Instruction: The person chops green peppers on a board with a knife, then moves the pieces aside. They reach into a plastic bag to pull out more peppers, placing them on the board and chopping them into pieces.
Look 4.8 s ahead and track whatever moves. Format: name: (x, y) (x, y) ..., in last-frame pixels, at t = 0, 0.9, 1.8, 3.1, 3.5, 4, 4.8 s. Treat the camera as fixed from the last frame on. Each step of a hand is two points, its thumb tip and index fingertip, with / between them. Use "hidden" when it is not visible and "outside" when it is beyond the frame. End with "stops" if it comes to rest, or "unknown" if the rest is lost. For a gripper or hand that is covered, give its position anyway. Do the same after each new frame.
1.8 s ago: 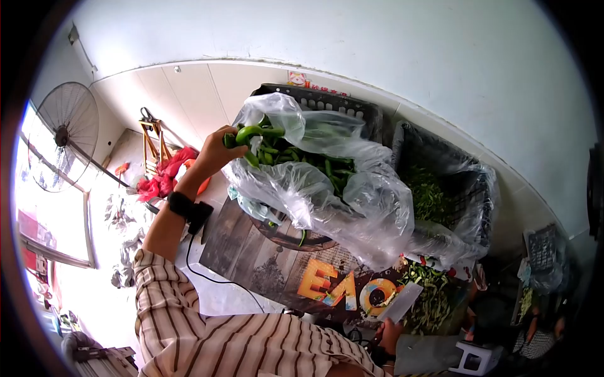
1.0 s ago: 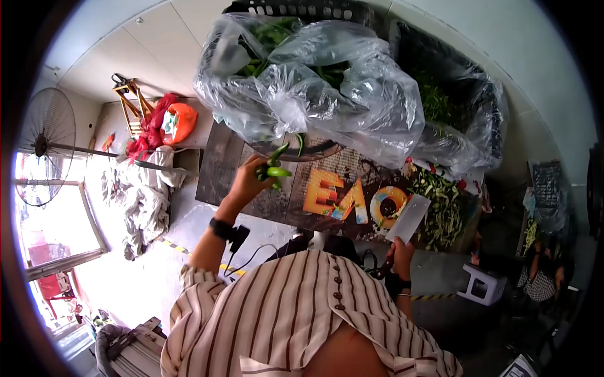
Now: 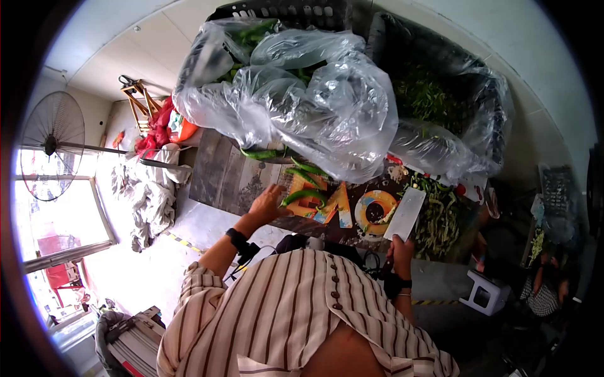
steel cleaver: (406, 214) (398, 218) (394, 214) stops
large clear plastic bag: (293, 99) (299, 89) (306, 77) (305, 91) stops
left hand: (287, 208)/(284, 189) (272, 60)/(279, 62) outside (263, 35)/(273, 31) (259, 57)/(263, 45) (271, 59)/(277, 42) (262, 62)/(266, 48)
right hand: (395, 233)/(394, 239) (386, 233)/(383, 240) (381, 229)/(378, 235) (380, 227)/(381, 227) (380, 226)/(381, 227) (380, 228)/(379, 231) (380, 224)/(379, 226)

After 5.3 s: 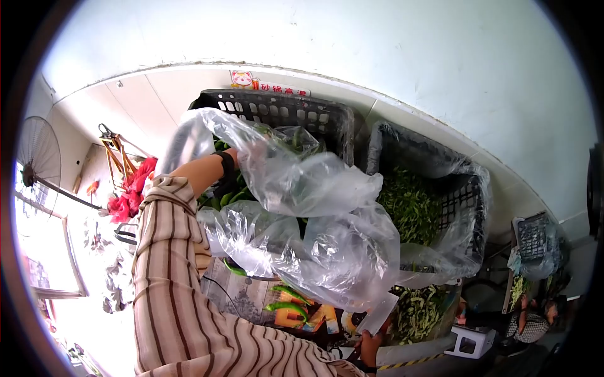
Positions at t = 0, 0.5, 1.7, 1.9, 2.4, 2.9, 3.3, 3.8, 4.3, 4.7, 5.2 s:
steel cleaver: (378, 314) (378, 315) (373, 319) (371, 318) (368, 314) (362, 309) (363, 310) (370, 315) (374, 317) (375, 318) (378, 323)
large bunch of green peppers: hidden hidden (185, 206) (182, 228) (147, 257) (160, 285) (196, 300) (246, 277) (262, 279) stops
left hand: (253, 173)/(258, 154) (255, 178)/(261, 160) (181, 231)/(176, 181) (175, 248)/(161, 204) (164, 280)/(131, 252) (169, 308)/(150, 285) (201, 315)/(185, 287) (249, 292)/(264, 277) (253, 291)/(257, 261) (242, 279)/(244, 263) (244, 256)/(256, 248)
right hand: (365, 327)/(366, 328) (364, 328)/(365, 328) (363, 333)/(361, 340) (362, 332)/(359, 341) (361, 330)/(360, 340) (358, 327)/(359, 335) (359, 328)/(358, 338) (363, 332)/(362, 337) (366, 333)/(366, 341) (366, 333)/(366, 338) (368, 339)/(367, 346)

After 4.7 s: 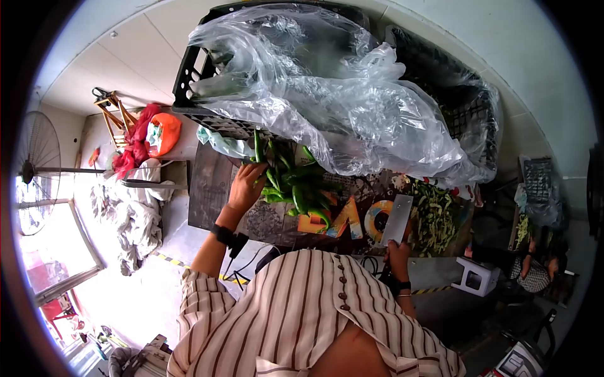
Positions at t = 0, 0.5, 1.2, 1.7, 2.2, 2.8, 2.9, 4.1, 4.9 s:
steel cleaver: (397, 221) (401, 226) (401, 224) (406, 230) (406, 231) (409, 233) (410, 230) (414, 234) (418, 236)
large clear plastic bag: (321, 94) (321, 94) (321, 94) (336, 96) (335, 86) (320, 104) (317, 105) (345, 85) (361, 72)
large bunch of green peppers: (283, 177) (284, 177) (298, 178) stops
left hand: (263, 179)/(266, 160) (263, 158)/(276, 148) (270, 163)/(272, 143) (335, 150)/(365, 119) (286, 104)/(302, 93) (228, 157)/(233, 151) (240, 166)/(246, 157) (349, 77)/(355, 64) (397, 6)/(395, 4)
right hand: (390, 238)/(390, 244) (392, 244)/(391, 253) (394, 240)/(393, 250) (396, 246)/(393, 256) (396, 247)/(393, 258) (397, 247)/(395, 257) (398, 246)/(395, 255) (401, 249)/(398, 258) (406, 248)/(401, 259)

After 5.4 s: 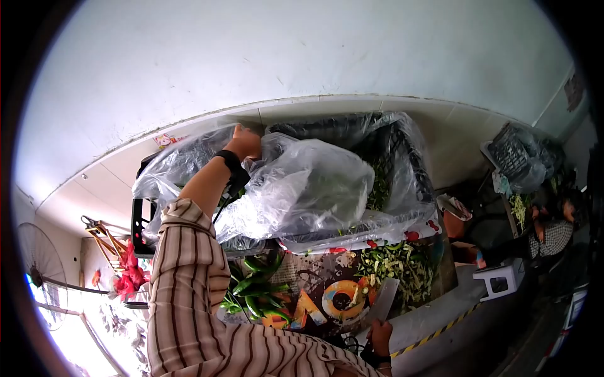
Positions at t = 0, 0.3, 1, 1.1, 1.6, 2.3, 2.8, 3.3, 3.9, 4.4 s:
steel cleaver: (384, 300) (384, 299) (383, 300) (382, 300) (381, 301) (383, 302) (381, 296) (377, 292) stops
large clear plastic bag: (264, 184) (261, 182) (255, 190) (255, 190) (242, 192) (226, 193) (230, 210) (214, 199) (219, 206) (226, 204)
left hand: (252, 149)/(252, 145) (252, 154)/(251, 152) (284, 184)/(282, 141) (287, 202)/(290, 159) (264, 243)/(265, 236) (268, 263)/(266, 259) (287, 279)/(295, 267) (279, 272)/(282, 264) (293, 292)/(304, 281) (287, 280)/(294, 271)

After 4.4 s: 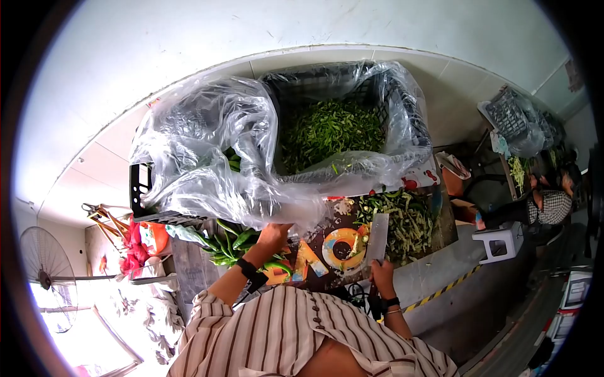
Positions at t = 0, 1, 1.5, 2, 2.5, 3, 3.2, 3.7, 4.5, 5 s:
steel cleaver: (377, 238) (374, 235) (362, 235) (338, 242) (332, 245) (329, 244) stops
left hand: (286, 229)/(292, 220) (246, 246)/(252, 234) (221, 268)/(221, 260) (241, 285)/(232, 275) (239, 276)/(235, 268) (257, 255)/(245, 256) (250, 259)/(244, 262) (240, 260)/(244, 267) (276, 276)/(264, 271) (273, 274)/(262, 276)
right hand: (373, 258)/(373, 269) (371, 255)/(373, 265) (366, 253)/(371, 262) (348, 259)/(353, 263) (337, 264)/(342, 270) (338, 261)/(343, 267) (338, 260)/(344, 264) (340, 260)/(348, 262) stops

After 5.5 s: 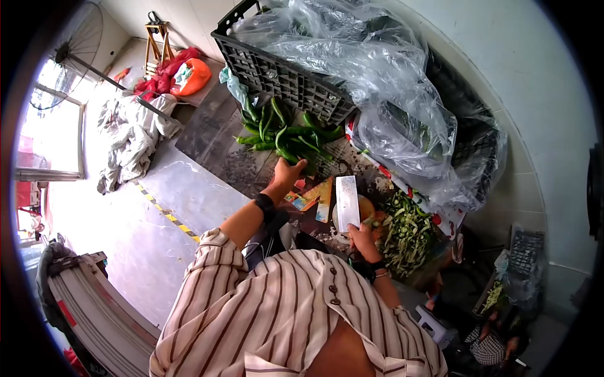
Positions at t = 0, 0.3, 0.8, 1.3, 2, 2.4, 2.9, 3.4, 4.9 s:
steel cleaver: (347, 203) (347, 203) (347, 201) (350, 201) (350, 200) (341, 185) (316, 192) (311, 186) (345, 197)
curved green pepper: hidden hidden (318, 179) (315, 190) (302, 191) (303, 195) (300, 195) (299, 194) (310, 198)
left hand: (305, 157)/(298, 157) (305, 152)/(299, 152) (298, 181)/(301, 166) (310, 193)/(312, 175) (297, 205)/(311, 189) (304, 206)/(322, 193) (305, 205)/(318, 197) (306, 205)/(320, 195) (306, 200)/(317, 191)
right hand: (349, 222)/(351, 231) (349, 221)/(352, 233) (349, 221)/(352, 229) (352, 221)/(354, 227) (352, 220)/(354, 228) (350, 209)/(354, 216) (340, 207)/(343, 210) (338, 203)/(340, 206) (350, 216)/(357, 226)

